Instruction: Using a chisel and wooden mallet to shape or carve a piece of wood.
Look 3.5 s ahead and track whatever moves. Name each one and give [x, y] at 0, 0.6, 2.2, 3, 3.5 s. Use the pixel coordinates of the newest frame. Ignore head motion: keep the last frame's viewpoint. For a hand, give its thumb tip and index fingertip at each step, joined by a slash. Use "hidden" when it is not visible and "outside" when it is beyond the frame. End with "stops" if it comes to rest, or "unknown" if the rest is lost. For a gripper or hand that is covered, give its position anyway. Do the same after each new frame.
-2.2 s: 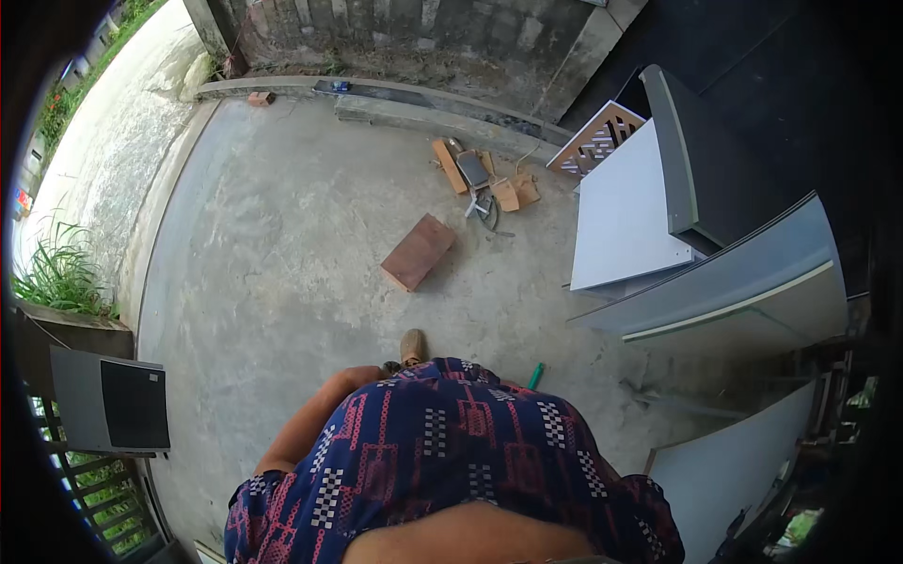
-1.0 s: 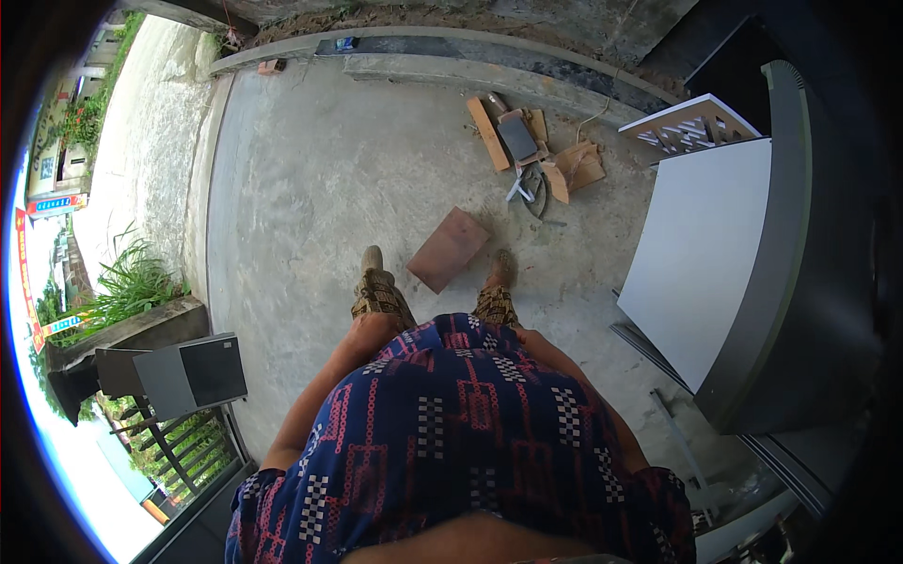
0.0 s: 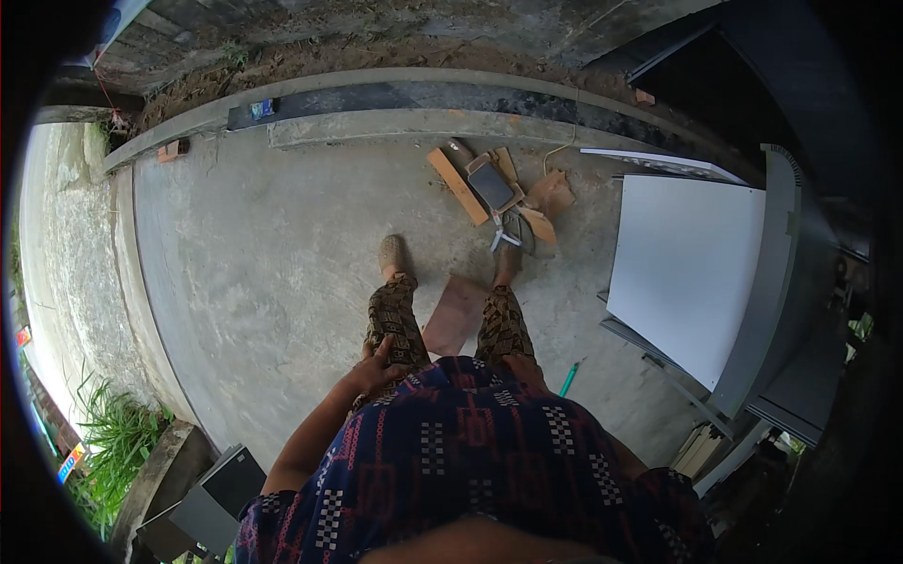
left hand: [407, 371]/[388, 333] [417, 339]/[408, 320] [384, 237]/[388, 225] [469, 315]/[482, 305] [473, 372]/[470, 370]
right hand: [497, 371]/[505, 355] [450, 330]/[445, 315] [416, 314]/[410, 307] [495, 179]/[504, 174] [499, 190]/[503, 179]

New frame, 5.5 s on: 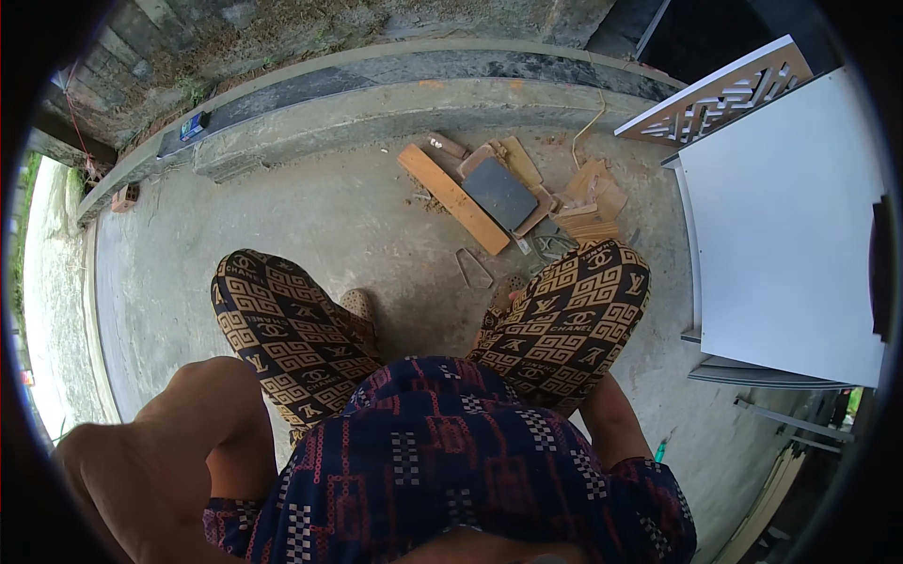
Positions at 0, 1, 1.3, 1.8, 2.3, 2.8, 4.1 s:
long wooden block mallet: [453, 199] [423, 194] [412, 210] [386, 253] [402, 254] stops
dark gray rounded slab: [499, 193] [499, 193] [499, 193] [499, 193] [484, 187] [473, 173] [373, 208]
right hand: [558, 278]/[552, 275] [444, 226]/[443, 198] [438, 239]/[429, 210] [415, 279]/[397, 243] [484, 225]/[496, 173] [494, 153]/[471, 158] [444, 168]/[448, 139]

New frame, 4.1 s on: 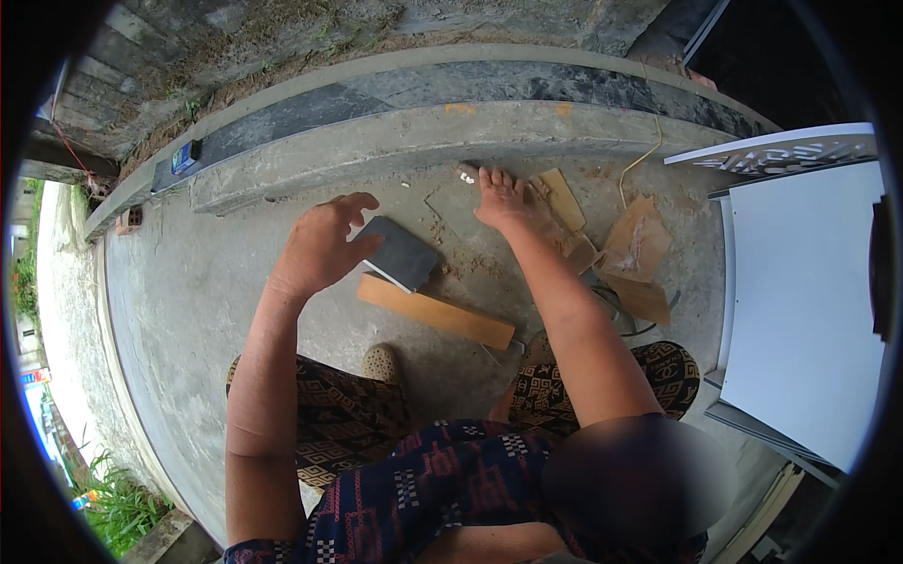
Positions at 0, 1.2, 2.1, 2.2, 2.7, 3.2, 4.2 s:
long wooden block mallet: [436, 313] [436, 313] [436, 313] [436, 313] [436, 313] [425, 308] [423, 351]
wood-handled chisel: [476, 178] [450, 252] [430, 199] [421, 195] [389, 193] [352, 185] [294, 165]
carved wooden workpiece: [562, 243] [562, 243] [529, 282] [532, 275] [497, 257] [487, 272] [487, 272]
left hand: [374, 240]/[372, 207] [371, 255]/[366, 221] [462, 208]/[442, 202] [450, 203]/[436, 190] [411, 195]/[399, 186] [368, 190]/[352, 192] [286, 159]/[281, 160]
right hand: [481, 202]/[485, 165] [460, 259]/[463, 244] [545, 275]/[574, 257] [548, 298]/[572, 275] [512, 290]/[543, 266] [473, 331]/[459, 289] [460, 359]/[450, 340]

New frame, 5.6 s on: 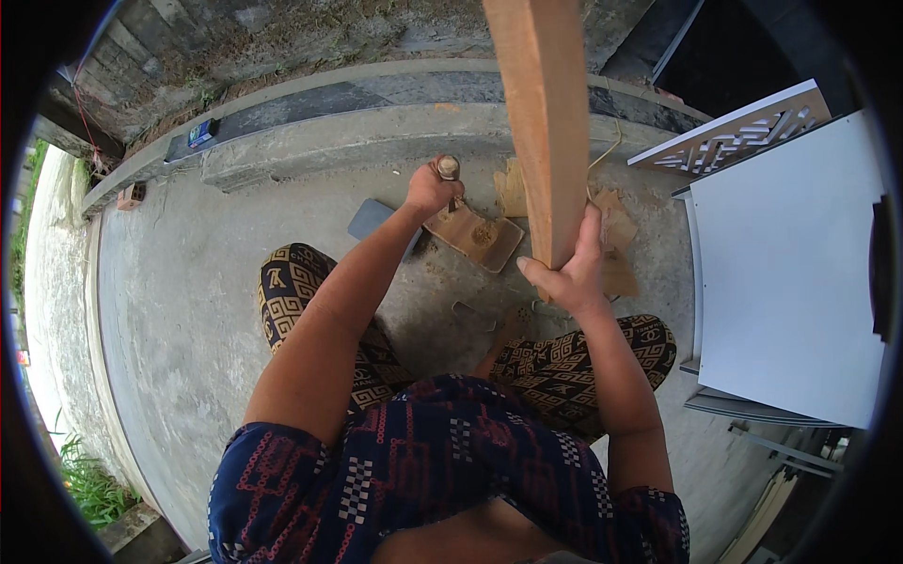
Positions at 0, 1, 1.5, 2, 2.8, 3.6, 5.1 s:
long wooden block mallet: [547, 127] [466, 194] [463, 195] [462, 197] [473, 169] [483, 152] [476, 191]
right hand: [527, 257]/[568, 189] [509, 278]/[527, 222] [504, 278]/[524, 225] [498, 278]/[516, 222] [500, 262]/[527, 204] [495, 260]/[532, 201] [513, 276]/[531, 226]

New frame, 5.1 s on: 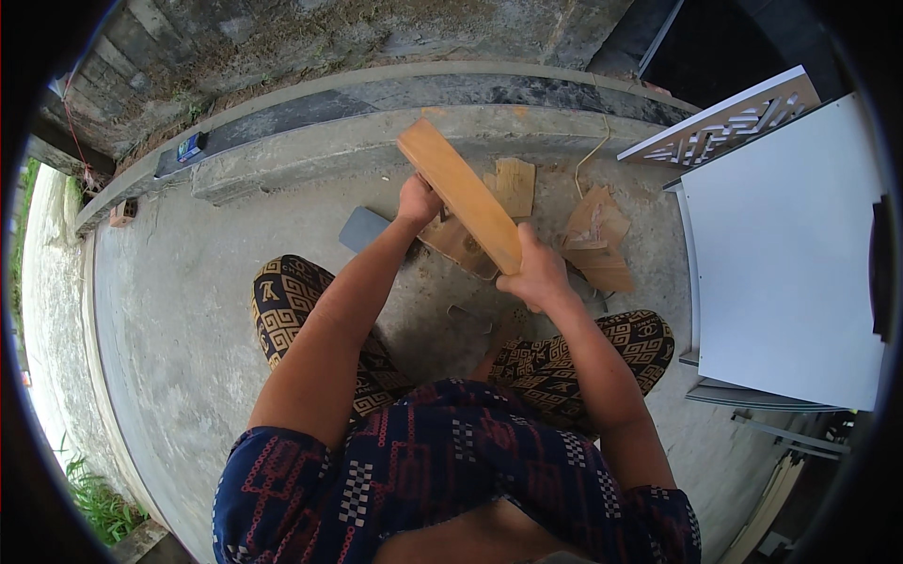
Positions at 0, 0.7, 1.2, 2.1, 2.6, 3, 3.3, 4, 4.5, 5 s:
long wooden block mallet: [464, 196] [485, 155] [479, 154] [466, 157] [464, 177] [478, 159] [462, 167] [475, 175] [455, 197] [459, 195]
wood-handled chisel: hidden [444, 183] [440, 184] [425, 177] [435, 179] [438, 178] [434, 182] stops
right hand: [506, 278]/[523, 227] [500, 266]/[532, 211] [493, 269]/[526, 208] [494, 265]/[519, 212] [494, 269]/[519, 217] [492, 269]/[521, 217] [487, 268]/[515, 213] [494, 267]/[523, 212] [490, 277]/[510, 231] [488, 279]/[511, 228]

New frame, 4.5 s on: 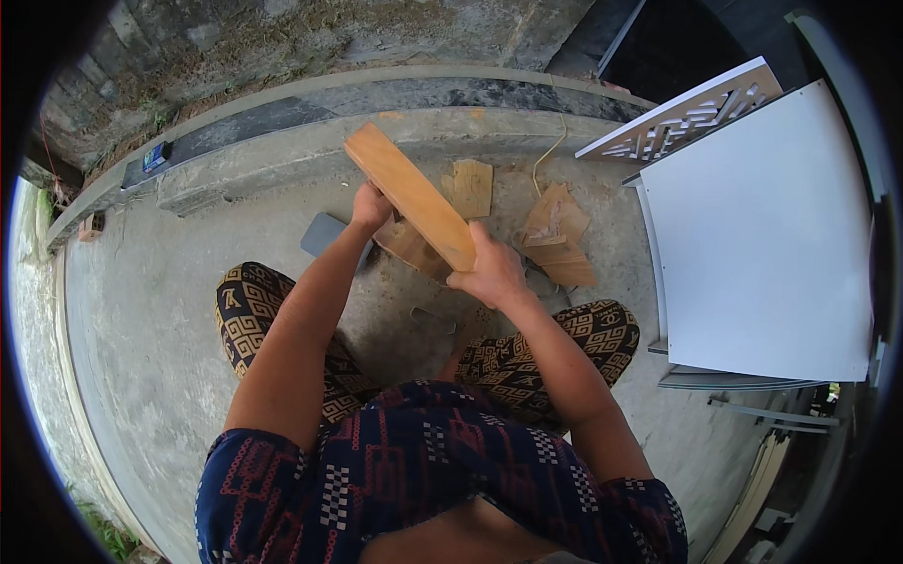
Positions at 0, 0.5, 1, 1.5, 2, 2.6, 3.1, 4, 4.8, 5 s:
long wooden block mallet: [415, 197] [419, 195] [422, 180] [432, 186] [459, 156] [469, 154] [437, 176] [456, 168] [446, 153] [429, 194]
right hand: [452, 276]/[470, 230] [450, 278]/[471, 227] [448, 271]/[471, 221] [456, 272]/[477, 227] [459, 259]/[487, 211] [456, 263]/[487, 213] [452, 269]/[481, 221] [462, 258]/[484, 214] [451, 264]/[481, 211] [455, 271]/[479, 225]

